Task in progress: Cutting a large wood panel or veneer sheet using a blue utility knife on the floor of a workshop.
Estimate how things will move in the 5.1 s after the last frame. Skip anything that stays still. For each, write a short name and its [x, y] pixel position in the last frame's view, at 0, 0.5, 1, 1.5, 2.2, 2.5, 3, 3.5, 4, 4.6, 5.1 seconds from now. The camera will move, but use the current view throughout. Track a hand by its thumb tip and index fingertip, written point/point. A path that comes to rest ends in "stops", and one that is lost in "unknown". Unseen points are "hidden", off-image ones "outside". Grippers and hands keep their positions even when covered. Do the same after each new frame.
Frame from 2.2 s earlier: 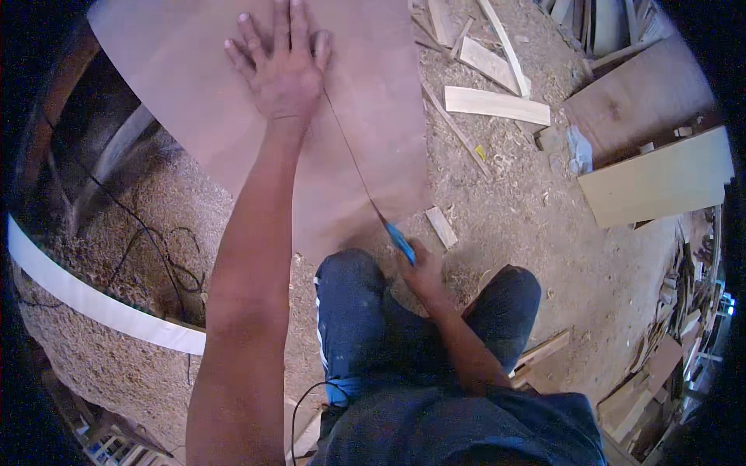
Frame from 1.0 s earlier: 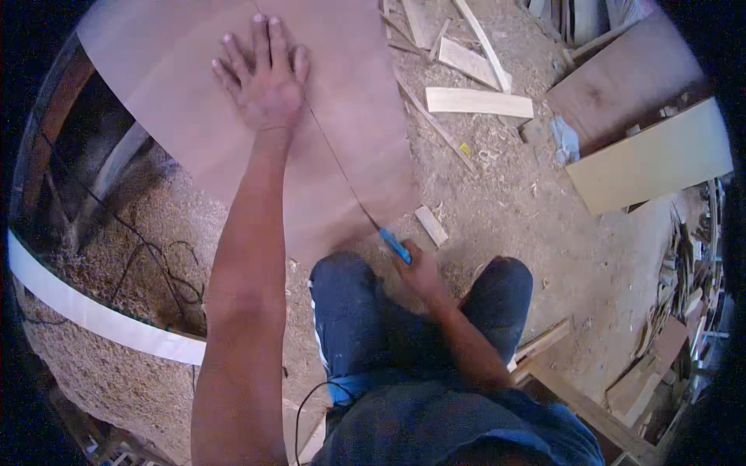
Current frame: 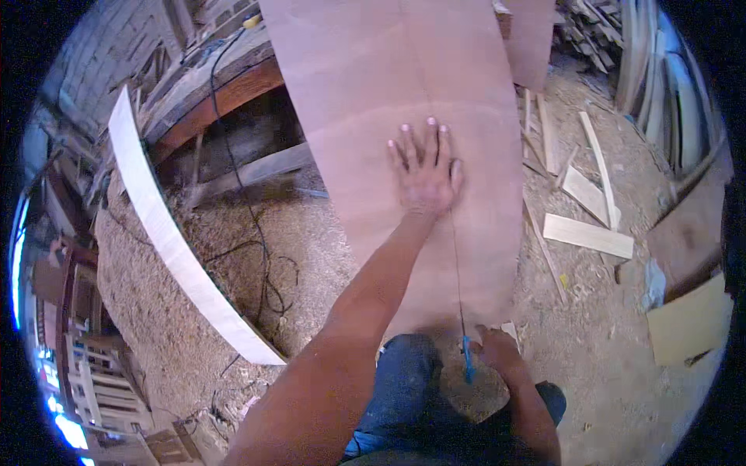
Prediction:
large reddish plywood sheet: [414, 146] [413, 154] [418, 168] [430, 205] [436, 199] [436, 197] [437, 195] [437, 201] [436, 207] stops
right hand: [468, 346]/[479, 330] [435, 358]/[445, 346] [450, 360]/[459, 343] [447, 366]/[454, 349] [445, 368]/[453, 352] [445, 366]/[453, 350] [446, 366]/[456, 350] [447, 367]/[458, 354] [449, 367]/[458, 347] [453, 363]/[460, 342] [455, 350]/[465, 321]

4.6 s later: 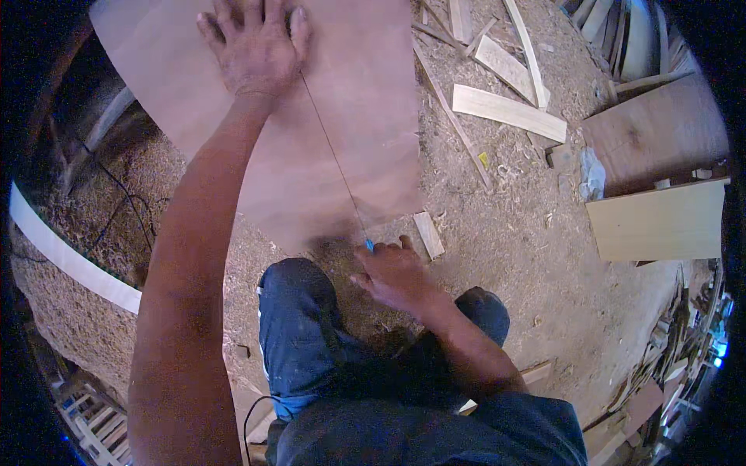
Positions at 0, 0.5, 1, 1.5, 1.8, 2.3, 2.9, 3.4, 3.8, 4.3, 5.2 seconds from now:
small pale wood block: [429, 234] [429, 234] [429, 234] [429, 234] [429, 234] [429, 234] [426, 223] [421, 224] [405, 237] [322, 243] [333, 275]
large reddish plywood sheet: [286, 87] [281, 90] hidden hidden hidden [285, 92] [291, 93] [297, 94] [282, 105] [286, 106] [293, 109]
right hand: [359, 277]/[362, 250] [356, 263]/[360, 223] [352, 263]/[359, 217] [355, 264]/[362, 214] [357, 268]/[366, 226] [364, 269]/[369, 246] [406, 237]/[419, 223] [407, 237]/[416, 233] [389, 236]/[396, 230] [327, 270]/[325, 255] [367, 232]/[383, 224]

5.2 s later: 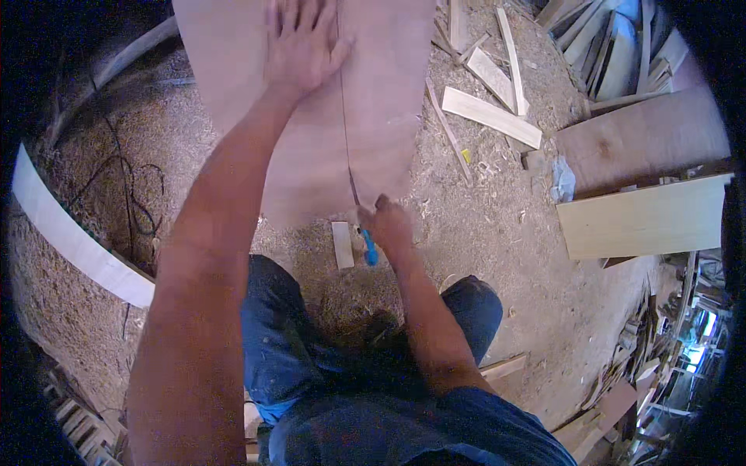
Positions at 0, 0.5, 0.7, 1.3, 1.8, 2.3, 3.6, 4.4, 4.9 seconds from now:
blue-handled hand saw: [362, 219] [344, 206] [376, 203] [380, 201] [370, 200] [361, 215] [372, 213] [392, 184] [378, 185]
small pale wood block: [343, 245] [343, 245] [346, 238] [349, 248] [349, 248] [349, 248] [349, 248] [349, 248] [353, 229]
large reddish plywood sheet: [315, 82] [297, 83] [297, 83] [341, 101] [327, 101] [316, 109] [320, 73] [342, 80] [327, 99]
left hand: [355, 35]/outside [334, 252]/[321, 251] [364, 246]/[344, 240] [312, 193]/[292, 199] [277, 194]/[270, 209] [277, 206]/[270, 218] [347, 233]/[326, 231] [356, 198]/[361, 202] [336, 202]/[343, 201]
right hand: [364, 208]/[379, 204] [349, 217]/[359, 209] [377, 213]/[383, 208] [380, 213]/[383, 200] [374, 215]/[376, 206] [369, 230]/[372, 223] [372, 227]/[376, 215] [399, 198]/[404, 190] [384, 202]/[388, 187]

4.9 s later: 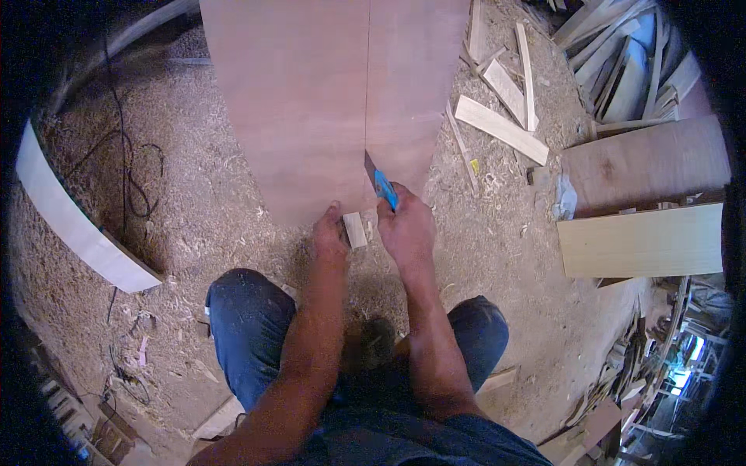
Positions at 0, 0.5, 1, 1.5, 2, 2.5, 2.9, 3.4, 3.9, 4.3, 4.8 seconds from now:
blue-handled hand saw: [382, 185] [384, 192] [385, 181] [393, 187] [373, 190] [385, 237] [407, 223] [425, 208] [387, 233] [378, 218] [372, 196]
small pale wood block: [354, 230] [357, 229] [360, 215] stops
large reddish plywood sheet: [336, 87] [336, 87] [336, 87] [336, 87] [334, 49] [333, 29] [334, 28] [336, 26] [332, 50] stops
left hand: [334, 202]/[340, 201] [372, 240]/[346, 229] [366, 225]/[346, 215] [339, 162]/[331, 150] [395, 75]/[416, 34] [398, 80]/[419, 40] unknown
right hand: [388, 203]/[392, 188] [386, 205]/[393, 191] [384, 198]/[392, 183] [372, 200]/[382, 184] [370, 208]/[378, 199] [388, 260]/[395, 257] [415, 267]/[425, 227] [448, 235]/[458, 208] [395, 263]/[399, 251] [384, 245]/[388, 235] [379, 211]/[380, 212]

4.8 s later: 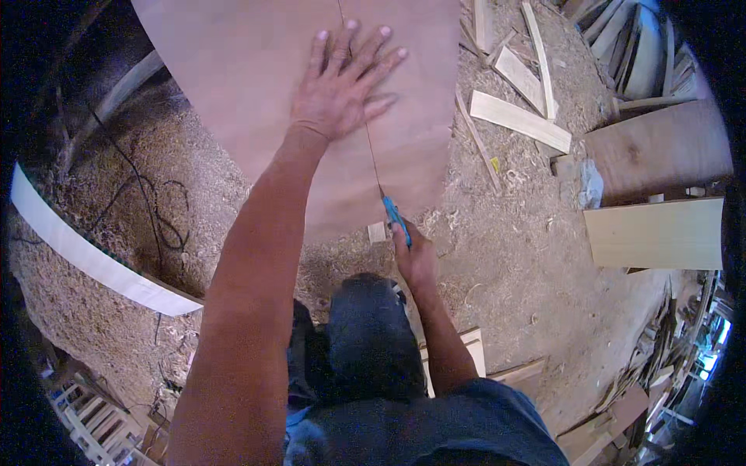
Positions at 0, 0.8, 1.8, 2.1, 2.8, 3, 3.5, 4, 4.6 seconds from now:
blue-handled hand saw: [392, 212] [411, 282] [409, 278] [397, 224] [412, 281] [409, 240] [413, 240] [408, 247] [396, 225]
large reddish plywood sheet: [326, 87] hidden [313, 96] [326, 98] [317, 98] hidden hidden hidden hidden
right hand: [399, 228]/[402, 225] [423, 308]/[425, 298] [425, 304]/[425, 295] [407, 248]/[409, 243] [424, 307]/[427, 295] [421, 275]/[424, 265] [422, 274]/[424, 265] [419, 279]/[421, 271] [405, 247]/[408, 242]

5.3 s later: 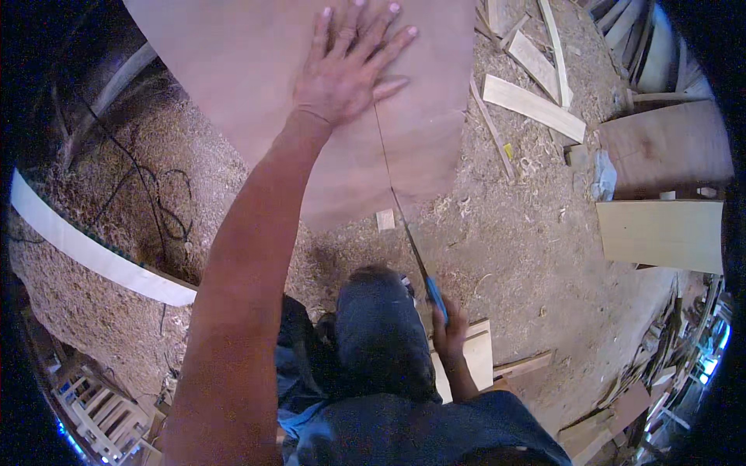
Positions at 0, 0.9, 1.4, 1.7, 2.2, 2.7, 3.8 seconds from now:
blue-handled hand saw: [424, 275] [413, 230] [413, 231] [422, 237] [419, 242] [422, 243] [410, 218]
right hand: [437, 298]/[438, 286] [426, 268]/[428, 258] [422, 262]/[425, 251] [430, 271]/[433, 259] [428, 272]/[435, 260] [433, 274]/[437, 261] [422, 247]/[423, 236]

